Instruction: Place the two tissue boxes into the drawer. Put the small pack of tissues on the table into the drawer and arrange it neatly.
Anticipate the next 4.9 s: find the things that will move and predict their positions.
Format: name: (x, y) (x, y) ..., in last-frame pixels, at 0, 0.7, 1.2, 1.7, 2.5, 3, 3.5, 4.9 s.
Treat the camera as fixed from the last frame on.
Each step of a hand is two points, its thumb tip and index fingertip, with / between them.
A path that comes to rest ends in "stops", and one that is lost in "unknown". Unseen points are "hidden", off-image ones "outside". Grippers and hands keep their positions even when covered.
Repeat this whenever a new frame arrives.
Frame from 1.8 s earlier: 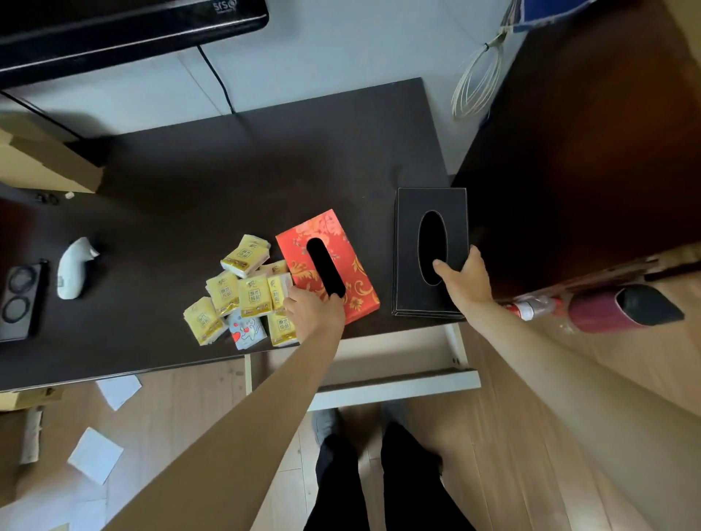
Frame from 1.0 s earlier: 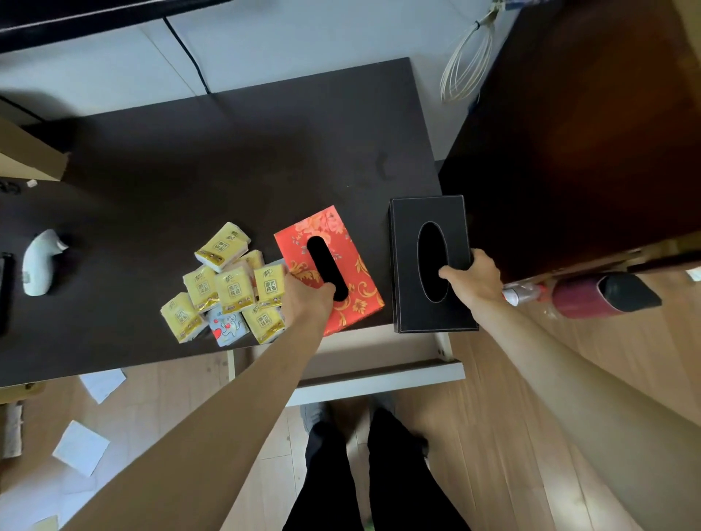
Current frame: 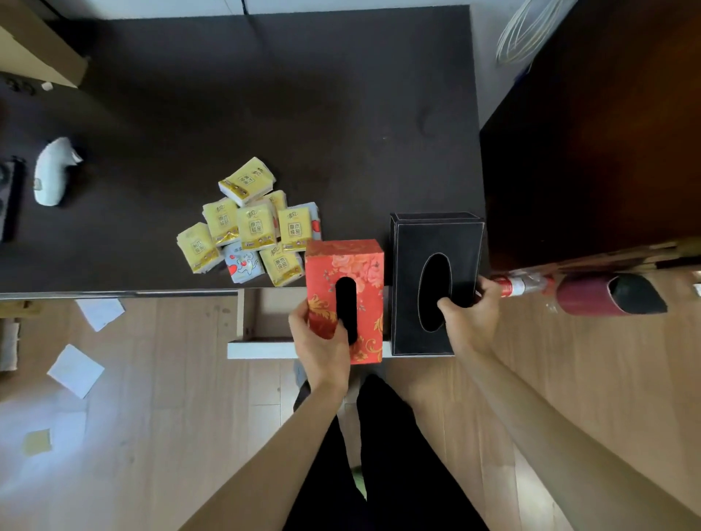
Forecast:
red floral tissue box: (345, 302) (348, 388) (334, 378) (331, 376) (336, 376) (359, 379) (364, 384) (364, 384)
black leather tissue box: (436, 287) (435, 373) (400, 365) (401, 364) (423, 363) stops
yellow tissue pack: (256, 226) (256, 226) (256, 226) (256, 226) (256, 226) (256, 226) (256, 226) (276, 325)
yellow tissue pack: (295, 227) (295, 227) (295, 227) (295, 227) (295, 227) (295, 227) (295, 227) (306, 327)
left hand: (342, 319)/(315, 300) (349, 404)/(317, 385) (328, 393)/(306, 374) (326, 370)/(297, 336) (332, 371)/(302, 328) (354, 368)/(328, 341) (259, 303)/(264, 291) (271, 350)/(274, 319)
right hand: (440, 304)/(468, 280) (439, 389)/(465, 366) (406, 374)/(431, 357) (409, 346)/(415, 302) (432, 353)/(436, 306) (429, 349)/(435, 308) (340, 290)/(335, 268) (306, 345)/(300, 304)

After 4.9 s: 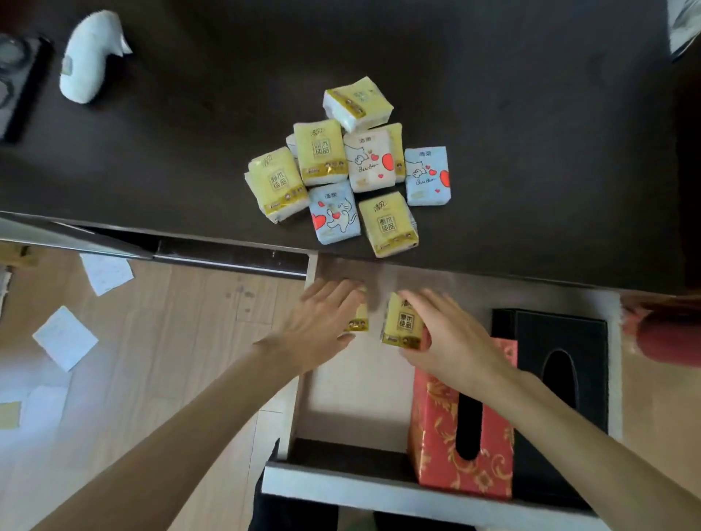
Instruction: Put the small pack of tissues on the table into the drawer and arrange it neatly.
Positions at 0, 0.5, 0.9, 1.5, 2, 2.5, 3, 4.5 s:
yellow tissue pack: (404, 321) (399, 322) (396, 338) (398, 330) (394, 332) stops
yellow tissue pack: (277, 182) (277, 182) (277, 182) (277, 182) (277, 182) (277, 182) (277, 182) (349, 375)
yellow tissue pack: (388, 223) (388, 223) (388, 223) (388, 223) (388, 223) (388, 223) (388, 223) (383, 396)
left hand: (344, 346)/(353, 305) (357, 332)/(348, 278) (364, 347)/(355, 298) (368, 346)/(366, 295) (367, 340)/(370, 293) (374, 344)/(372, 293) (324, 283)/(322, 269) (345, 396)/(348, 366)
right hand: (399, 346)/(398, 287) (396, 346)/(402, 284) (385, 371)/(391, 290) (405, 352)/(402, 308) (399, 348)/(395, 318) (396, 355)/(394, 310) (422, 294)/(411, 287) (378, 416)/(387, 381)

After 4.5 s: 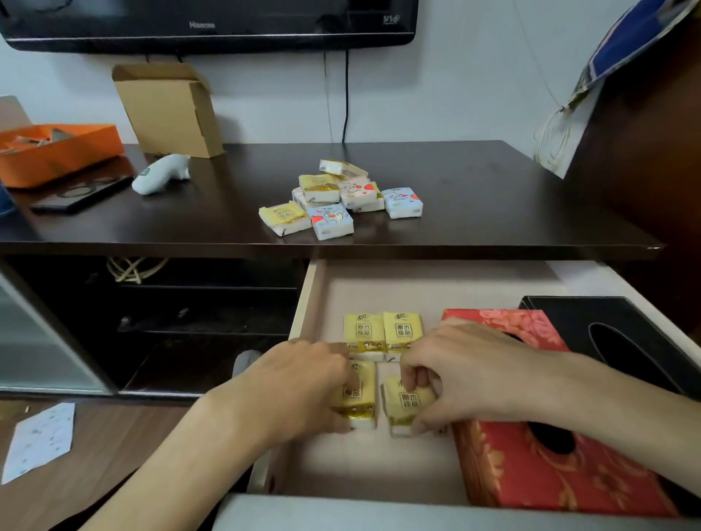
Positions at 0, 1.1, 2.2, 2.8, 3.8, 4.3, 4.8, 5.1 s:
yellow tissue pack: (365, 334) (365, 334) (365, 334) (365, 334) (365, 334) (374, 340) (368, 349) (368, 349)
yellow tissue pack: (403, 332) (403, 332) (403, 332) (403, 332) (403, 332) (409, 342) (411, 350) (411, 350)
yellow tissue pack: (407, 403) (409, 384) (409, 384) (409, 384) (408, 387) (420, 400) stops
yellow tissue pack: (285, 218) (285, 218) (280, 211) (378, 449) (365, 466) stops
yellow tissue pack: (319, 187) (319, 187) (318, 173) (434, 429) (429, 464) stops
left hand: (353, 423)/(354, 387) (361, 325)/(351, 307) (293, 226)/(270, 186) (393, 494)/(369, 429) (377, 454)/(376, 424) (383, 350)/(371, 343) (373, 307)/(373, 304) (327, 221)/(334, 219)
right hand: (406, 431)/(408, 385) (386, 334)/(398, 322) (311, 203)/(315, 157) (440, 500)/(425, 414) (411, 407)/(418, 409) (407, 327)/(395, 326) (398, 299)/(390, 301) (398, 206)/(384, 205)

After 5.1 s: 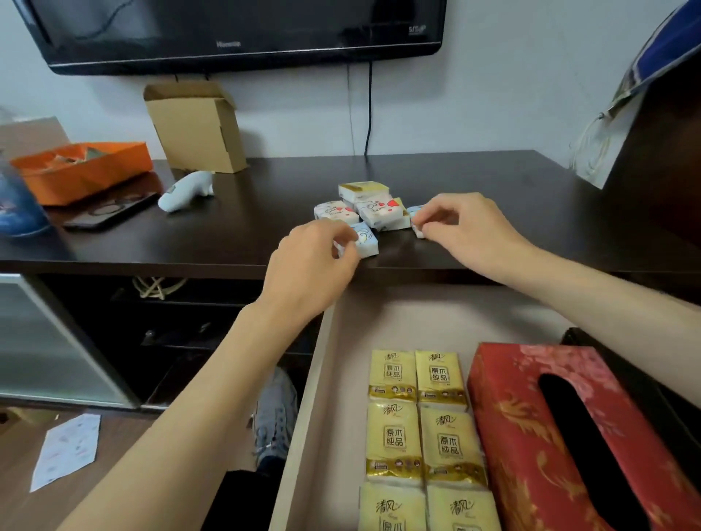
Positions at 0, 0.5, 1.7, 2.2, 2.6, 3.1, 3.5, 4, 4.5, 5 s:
yellow tissue pack: (364, 192) (372, 188) (396, 352) (400, 362) stops
yellow tissue pack: (399, 218) (398, 209) (448, 352) (442, 364) stops
pink cartoon tissue pack: (335, 212) (335, 212) (335, 212) (335, 212) (335, 212) (335, 212) (342, 217) (310, 229) (341, 262) (398, 436)
pink cartoon tissue pack: (380, 210) (380, 210) (380, 210) (380, 210) (380, 210) (380, 210) (383, 214) (381, 219) (435, 235) (464, 435)
left hand: (350, 244)/(358, 241) (370, 192)/(362, 179) (420, 345)/(383, 319) (401, 341)/(383, 328) (400, 349)/(384, 327) (364, 246)/(361, 220) (346, 210)/(353, 207) (338, 217)/(318, 222) (351, 276)/(339, 233) (401, 471)/(422, 393)
right hand: (427, 227)/(412, 226) (399, 229)/(391, 190) (451, 383)/(438, 328) (448, 397)/(430, 327) (444, 400)/(431, 325) (444, 228)/(432, 216) (388, 221)/(378, 205) (375, 235)/(386, 221) (417, 257)/(422, 212) (458, 474)/(450, 409)

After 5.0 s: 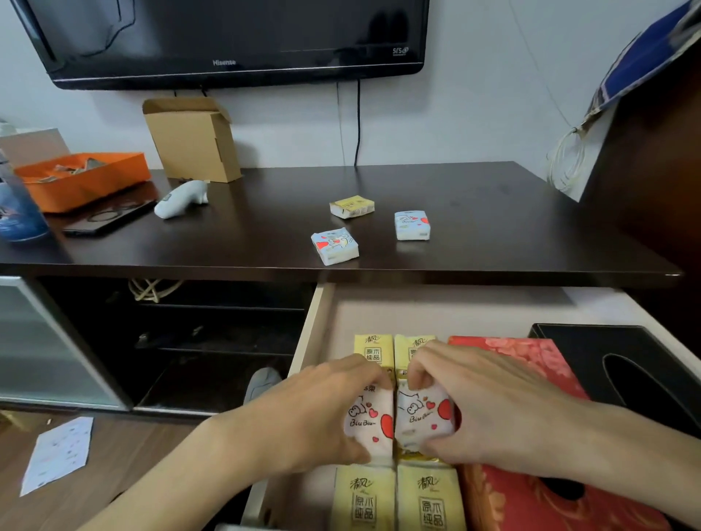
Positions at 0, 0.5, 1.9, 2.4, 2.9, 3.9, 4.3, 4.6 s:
yellow tissue pack: (352, 207) (352, 207) (352, 207) (352, 207) (352, 207) (352, 207) (343, 210) (371, 231)
blue cartoon tissue pack: (334, 245) (334, 245) (355, 275) (375, 480) (373, 496) stops
blue cartoon tissue pack: (412, 224) (412, 224) (410, 261) (420, 356) (434, 496) (437, 487) stops
left hand: (373, 454)/(394, 383) (377, 449)/(396, 380) (358, 291)/(358, 259) outside/(388, 450) (377, 506)/(391, 472) (356, 302)/(362, 309) (341, 287)/(344, 285) (354, 298)/(354, 296)
right hand: (422, 452)/(416, 394) (406, 453)/(407, 417) (405, 280)/(407, 233) unknown

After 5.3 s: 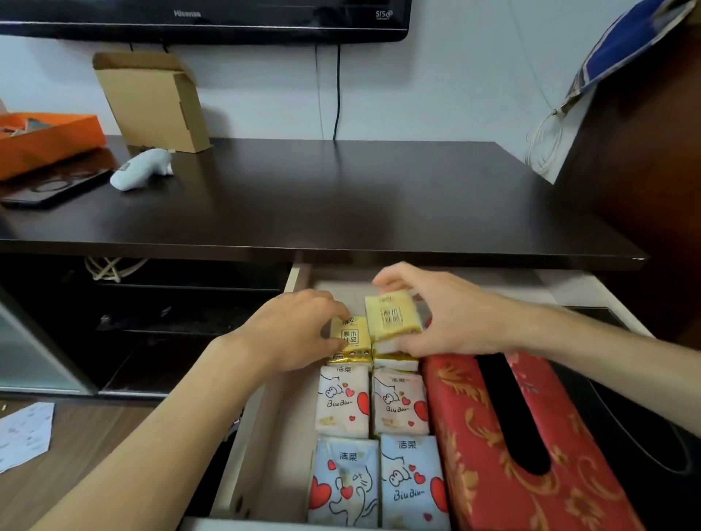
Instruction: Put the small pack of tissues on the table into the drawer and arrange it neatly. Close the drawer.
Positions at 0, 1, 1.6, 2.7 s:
drawer with silver trim: (460, 405) (462, 380) (439, 315) (418, 303)
yellow tissue pack: (393, 319) (434, 380) (434, 380) hidden
left hand: (351, 340)/(353, 312) outside (411, 391)/(383, 353) (354, 329)/(316, 283)
right hand: (391, 350)/(375, 285) outside (511, 382)/(529, 349) (522, 329)/(575, 288)

